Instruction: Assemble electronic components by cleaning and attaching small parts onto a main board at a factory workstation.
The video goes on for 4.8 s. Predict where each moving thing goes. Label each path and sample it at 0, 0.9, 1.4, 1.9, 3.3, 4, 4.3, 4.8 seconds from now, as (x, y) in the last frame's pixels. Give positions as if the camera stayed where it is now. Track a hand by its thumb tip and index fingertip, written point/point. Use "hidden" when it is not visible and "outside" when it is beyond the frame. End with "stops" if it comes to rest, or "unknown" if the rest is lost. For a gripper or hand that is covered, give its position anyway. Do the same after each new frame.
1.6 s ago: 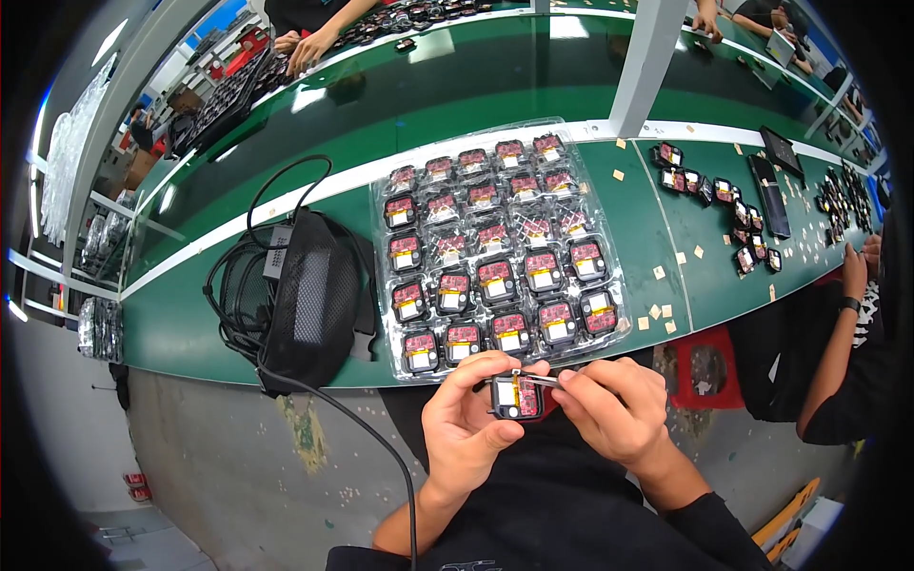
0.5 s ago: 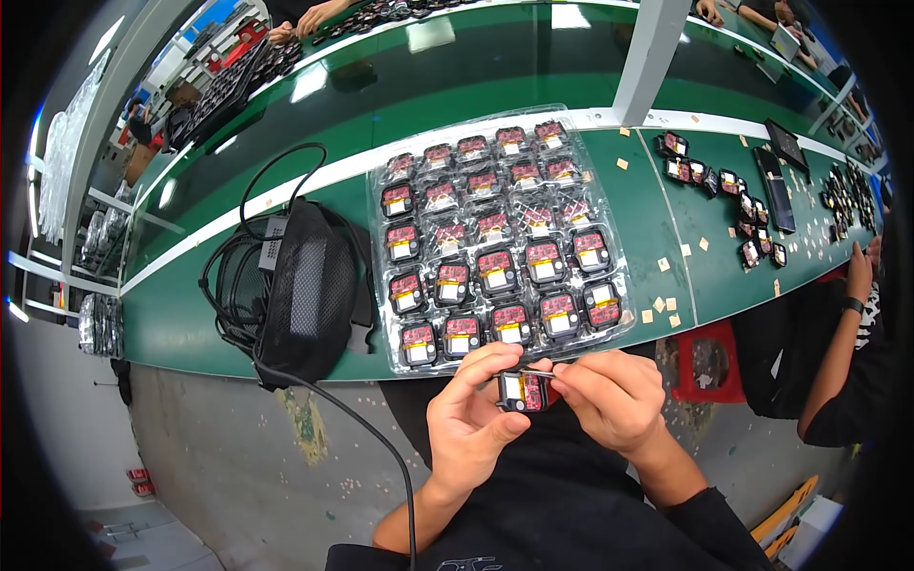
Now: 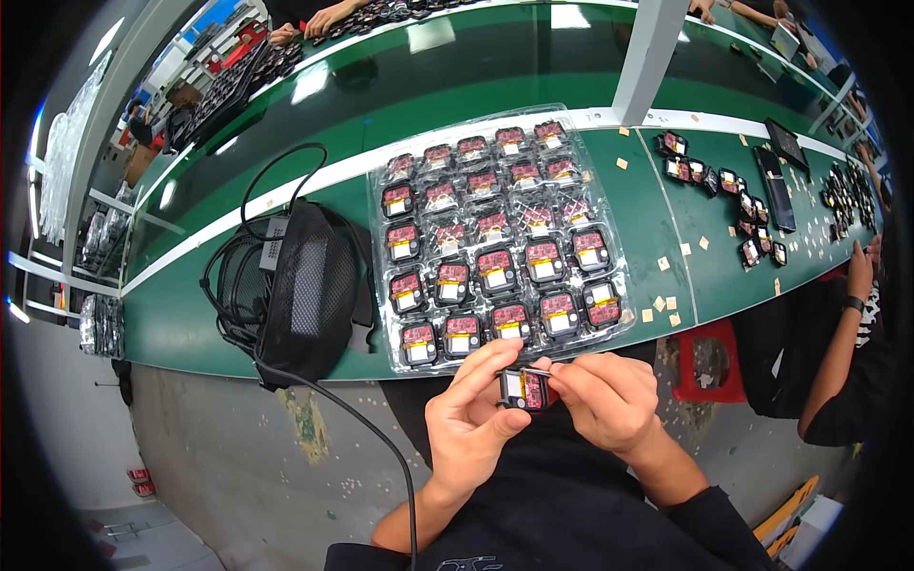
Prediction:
metal tweezers: (540, 370) (705, 292) (735, 275) hidden (576, 369) stops
black case with red circuit board: (523, 388) (446, 225) stops
black case with red circuit board: (750, 251) (750, 251) (747, 255) (685, 300) (562, 382) (567, 382) stops
left hand: (530, 418)/(513, 348) (452, 248)/(442, 234) (449, 243)/(439, 229) (517, 310)/(518, 278) (557, 416)/(542, 350) (563, 415)/(546, 350) (562, 417)/(544, 355) (570, 411)/(549, 353)
right hand: (552, 380)/(561, 370) (710, 300)/(714, 297) (734, 271)/(750, 261) (662, 329)/(697, 311) (587, 377)/(597, 366) stops

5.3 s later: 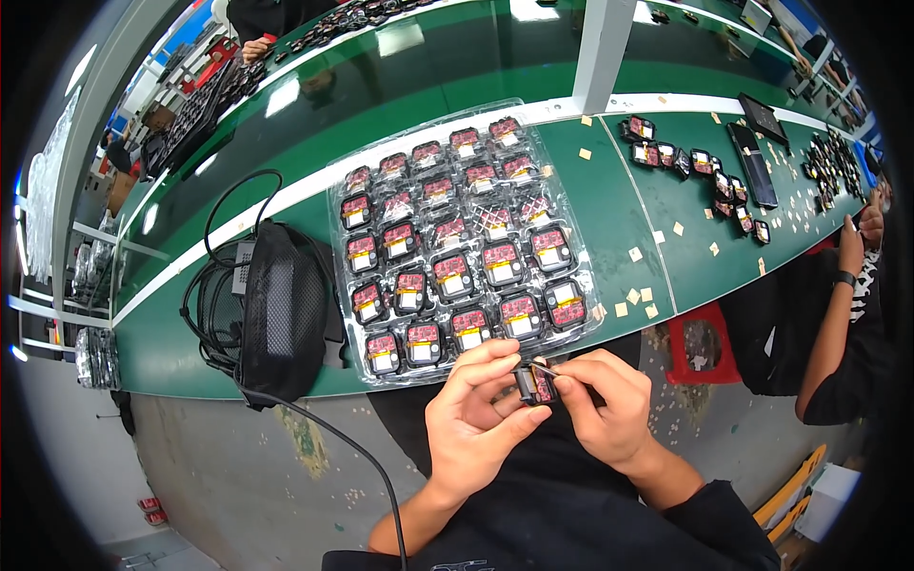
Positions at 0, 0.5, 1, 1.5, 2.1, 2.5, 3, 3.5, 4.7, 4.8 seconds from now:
metal tweezers: (546, 368) (549, 371) (578, 363) (615, 327) (708, 217) (702, 217) (691, 201) (673, 197) (698, 215) (690, 217)
black case with red circuit board: (536, 384) (533, 387) (515, 387) (447, 236) (445, 227) stops
left hand: (543, 414)/(517, 356) (537, 415)/(516, 361) (525, 418)/(488, 363) (455, 240)/(437, 230) (497, 294)/(489, 262) (616, 479)/(636, 468) (605, 473)/(617, 461) (632, 459)/(648, 448) (653, 475)/(681, 471) (630, 474)/(656, 471)
right hand: (553, 380)/(558, 367) (562, 378)/(568, 365) (584, 368)/(592, 352) (620, 334)/(627, 323) (700, 223)/(724, 205) (696, 214)/(729, 199) (688, 210)/(710, 199) (675, 208)/(698, 192) (700, 220)/(711, 207) (691, 224)/(696, 203)

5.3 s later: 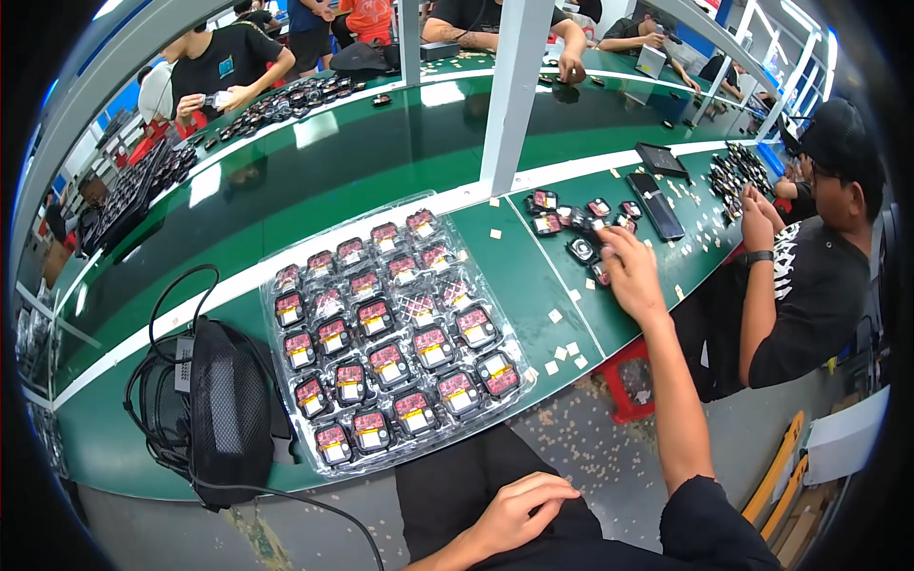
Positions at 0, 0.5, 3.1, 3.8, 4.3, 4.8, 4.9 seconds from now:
black case with red circuit board: hidden (594, 206) (538, 242) stops
left hand: (557, 502)/(573, 490) (561, 500)/(574, 489) (462, 506)/(444, 460) (472, 507)/(448, 459) (476, 502)/(452, 456) stops
right hand: (606, 253)/(602, 234) (603, 199)/(600, 188) (504, 484)/(485, 452) (506, 472)/(498, 460) (510, 468)/(506, 456) stops

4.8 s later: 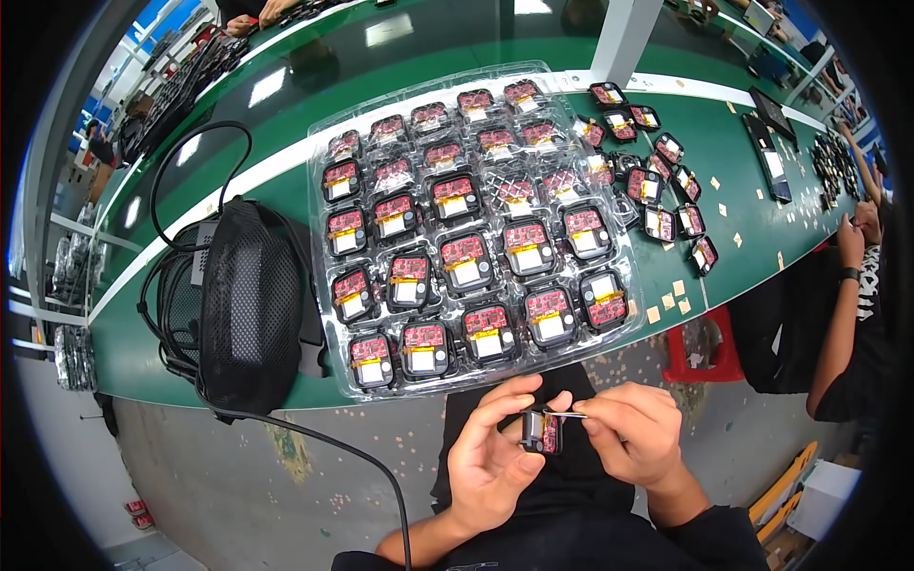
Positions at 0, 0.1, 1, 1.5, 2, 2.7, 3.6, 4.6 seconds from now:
black case with red circuit board: (543, 433) (543, 431) (545, 430) (546, 437) (609, 270) (561, 176) stops
black case with red circuit board: (624, 210) (624, 210) (624, 210) (624, 210) (624, 210) (624, 210) (624, 210) (647, 346)
left hand: (537, 460)/(523, 392) (539, 461)/(525, 393) (542, 465)/(532, 391) (556, 478)/(531, 409) (592, 469)/(563, 438) (609, 465)/(626, 434) (597, 456)/(615, 432) (574, 450)/(579, 430)
right hand: (582, 419)/(581, 405) (582, 417)/(581, 403) (584, 418)/(584, 403) (592, 413)/(593, 396) (614, 304)/(628, 280) (626, 208)/(574, 185) (641, 230)/(645, 196) (671, 315)/(655, 305)

